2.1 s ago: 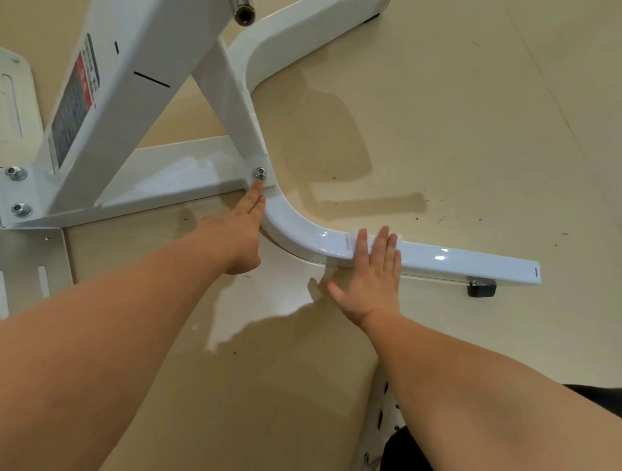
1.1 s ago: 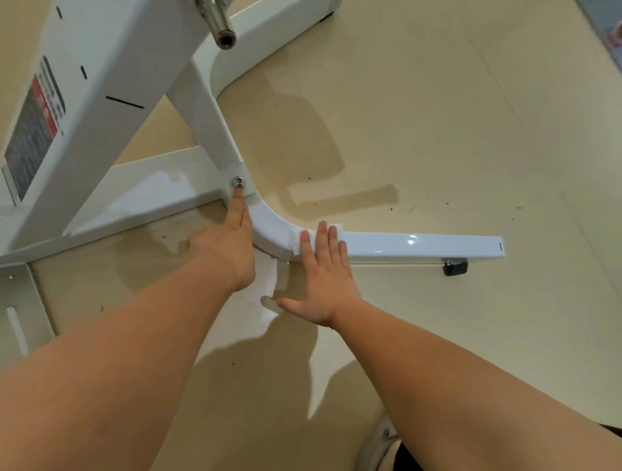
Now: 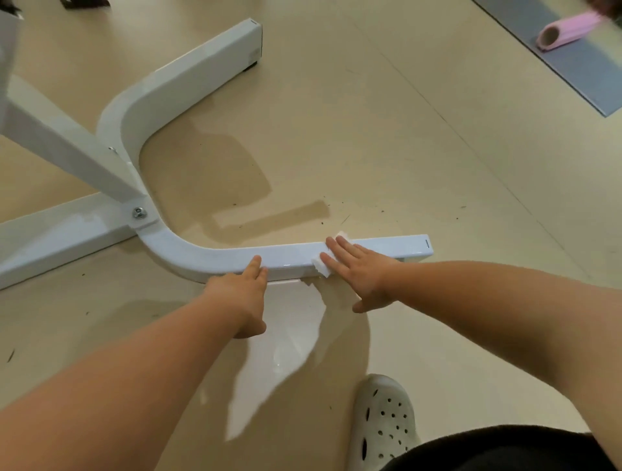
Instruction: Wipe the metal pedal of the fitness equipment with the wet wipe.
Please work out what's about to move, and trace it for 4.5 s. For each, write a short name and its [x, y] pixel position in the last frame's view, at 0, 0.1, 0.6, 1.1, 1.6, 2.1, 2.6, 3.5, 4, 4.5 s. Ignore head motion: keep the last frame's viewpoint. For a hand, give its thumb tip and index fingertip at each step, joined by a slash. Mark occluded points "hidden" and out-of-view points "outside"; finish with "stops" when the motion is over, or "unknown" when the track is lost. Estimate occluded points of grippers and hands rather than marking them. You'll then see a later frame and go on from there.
white wet wipe: [331, 255] [345, 257] [348, 252] [378, 248] [384, 253] [406, 251] [423, 253] [398, 260] [404, 252] [407, 250]
left hand: [257, 314]/[263, 261] [275, 312]/[278, 258] [313, 301]/[315, 250] [328, 300]/[325, 247] [330, 299]/[328, 252] [333, 284]/[338, 252] [341, 262]/[373, 247] [347, 267]/[372, 250] [345, 269]/[372, 250] [342, 271]/[369, 249]
right hand: [350, 306]/[326, 246] [365, 309]/[340, 249] [348, 307]/[346, 246] [358, 300]/[378, 242] [362, 293]/[382, 246] [385, 269]/[410, 249] [409, 237]/[418, 258] [375, 244]/[393, 261] [378, 241]/[402, 256] [368, 250]/[408, 250]

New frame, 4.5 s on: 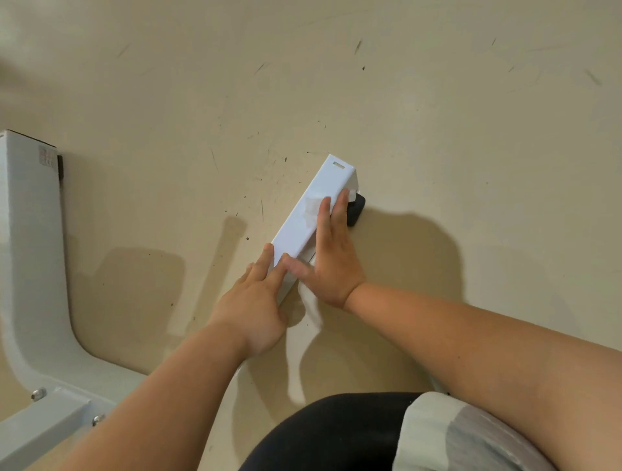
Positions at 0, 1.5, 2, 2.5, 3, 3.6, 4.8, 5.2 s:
white wet wipe: [323, 205] [307, 240] [267, 285] [256, 315] [229, 355] [254, 328] [258, 338] [243, 326]
left hand: [279, 307]/[286, 248] [255, 364]/[239, 313] [227, 404]/[204, 356] [238, 409]/[206, 361] [218, 435]/[183, 396] [235, 424]/[184, 394] [235, 422]/[185, 394] [229, 420]/[186, 390]
right hand: [282, 256]/[327, 198] [302, 300]/[297, 247] [330, 286]/[270, 290] [290, 368]/[255, 311] [182, 414]/[214, 346] [191, 382]/[241, 320] [180, 352]/[259, 316] [183, 376]/[229, 319]

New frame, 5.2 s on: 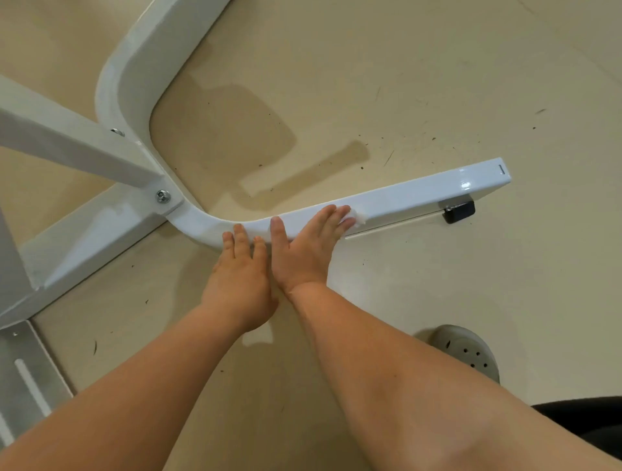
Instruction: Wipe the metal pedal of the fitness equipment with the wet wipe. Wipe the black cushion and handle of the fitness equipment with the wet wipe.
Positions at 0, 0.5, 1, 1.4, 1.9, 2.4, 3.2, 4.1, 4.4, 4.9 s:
white wet wipe: [352, 218] [252, 240] [303, 239] [232, 226] [252, 218] [406, 179] [460, 172] [48, 261] outside hidden
left hand: [273, 279]/[254, 231] [206, 263]/[211, 223] [193, 259]/[207, 238] [182, 260]/[196, 229] [195, 261]/[201, 236] [199, 254]/[204, 254] [319, 249]/[305, 231] [6, 238]/[22, 245] outside unknown
right hand: [278, 216]/[336, 206] [280, 288]/[253, 259] [348, 255]/[314, 244] [270, 273]/[229, 242] [238, 292]/[227, 221] [364, 242]/[390, 183] [460, 192]/[449, 174] [32, 232]/[32, 238] outside unknown

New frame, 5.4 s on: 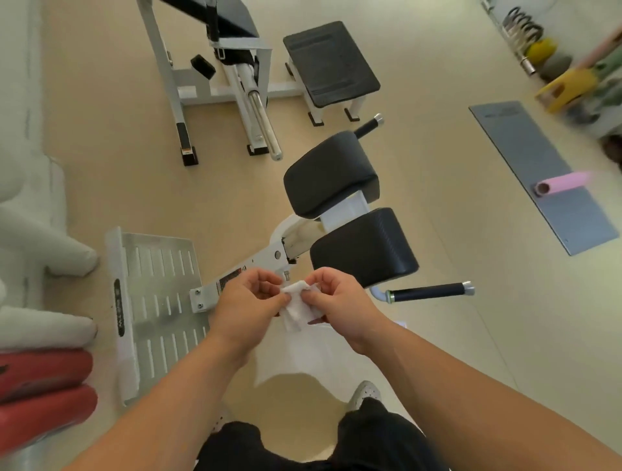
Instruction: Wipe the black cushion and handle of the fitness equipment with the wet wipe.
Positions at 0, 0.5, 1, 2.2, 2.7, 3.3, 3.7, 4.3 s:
white wet wipe: [299, 303] [434, 210] [399, 233] [413, 239] [414, 240] [407, 226] [418, 250] [416, 250]
left hand: [287, 299]/[282, 287] [368, 267]/[357, 259] [386, 264]/[365, 237] [401, 243]/[376, 227] [398, 244]/[371, 223] stops
right hand: [304, 291]/[302, 292] [436, 217]/[441, 219] [392, 266]/[395, 235] [408, 241]/[408, 234] [413, 233]/[402, 242] [408, 215]/[395, 229] [414, 246]/[407, 250] [417, 231]/[405, 250]

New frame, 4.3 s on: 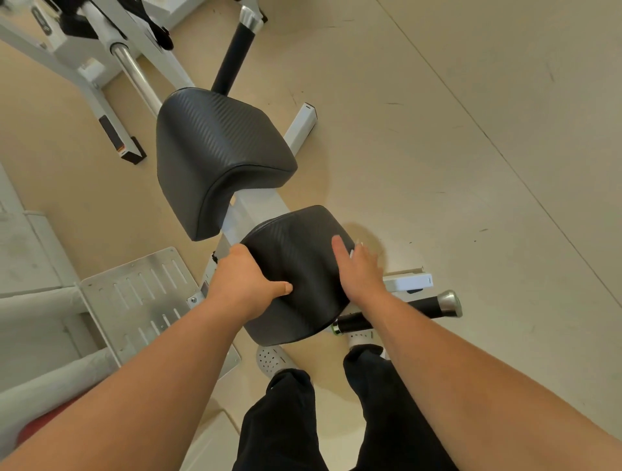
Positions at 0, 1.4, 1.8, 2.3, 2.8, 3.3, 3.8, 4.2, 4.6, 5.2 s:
white wet wipe: [354, 253] [263, 286] [252, 252] [230, 258] [237, 294] [245, 313] [247, 336] [221, 309] [215, 302] [244, 278]
left hand: [293, 285]/[254, 255] [272, 323]/[246, 293] [285, 362]/[246, 314] [302, 361]/[265, 319] [281, 361]/[262, 329] [281, 368]/[250, 337] [287, 391]/[262, 348] [290, 394]/[272, 350] [294, 396]/[284, 388] [284, 381]/[279, 364]
right hand: [332, 236]/[350, 242] [270, 349]/[269, 279] [231, 293]/[257, 221] [253, 317]/[243, 247] [267, 342]/[243, 281] [271, 359]/[244, 298] [275, 384]/[248, 325] [243, 368]/[222, 316] [229, 342]/[212, 289] [244, 316]/[241, 253]

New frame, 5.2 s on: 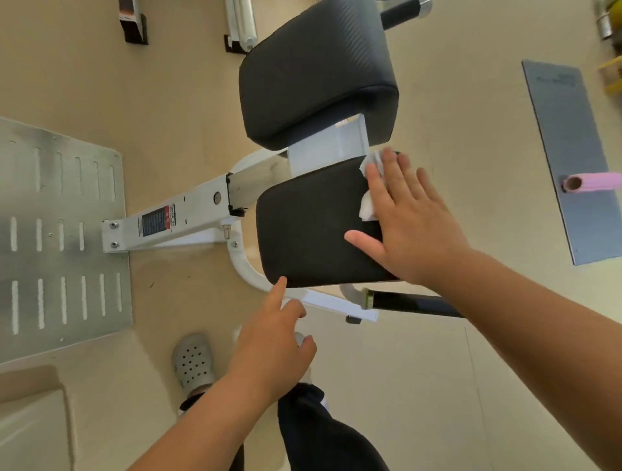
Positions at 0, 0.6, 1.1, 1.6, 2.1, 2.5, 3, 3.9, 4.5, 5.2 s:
white wet wipe: [371, 187] [429, 209] [429, 225] [446, 307] [413, 295] [380, 294] [438, 297] [464, 291] [504, 306] [503, 290]
left hand: [314, 329]/[310, 310] [392, 293]/[384, 249] [361, 249]/[368, 203] [400, 303]/[441, 264] [410, 277]/[427, 257] [411, 281]/[426, 258] [405, 279]/[424, 257] [405, 281]/[421, 258] [402, 280]/[420, 258] [400, 280]/[417, 257]
right hand: [347, 226]/[374, 163] [409, 216]/[428, 189] [405, 212]/[433, 209] [407, 320]/[454, 307] [369, 322]/[405, 287] [352, 326]/[381, 295] [402, 307]/[450, 294] [429, 300]/[451, 288] [477, 310]/[493, 305] [519, 297]/[494, 280]

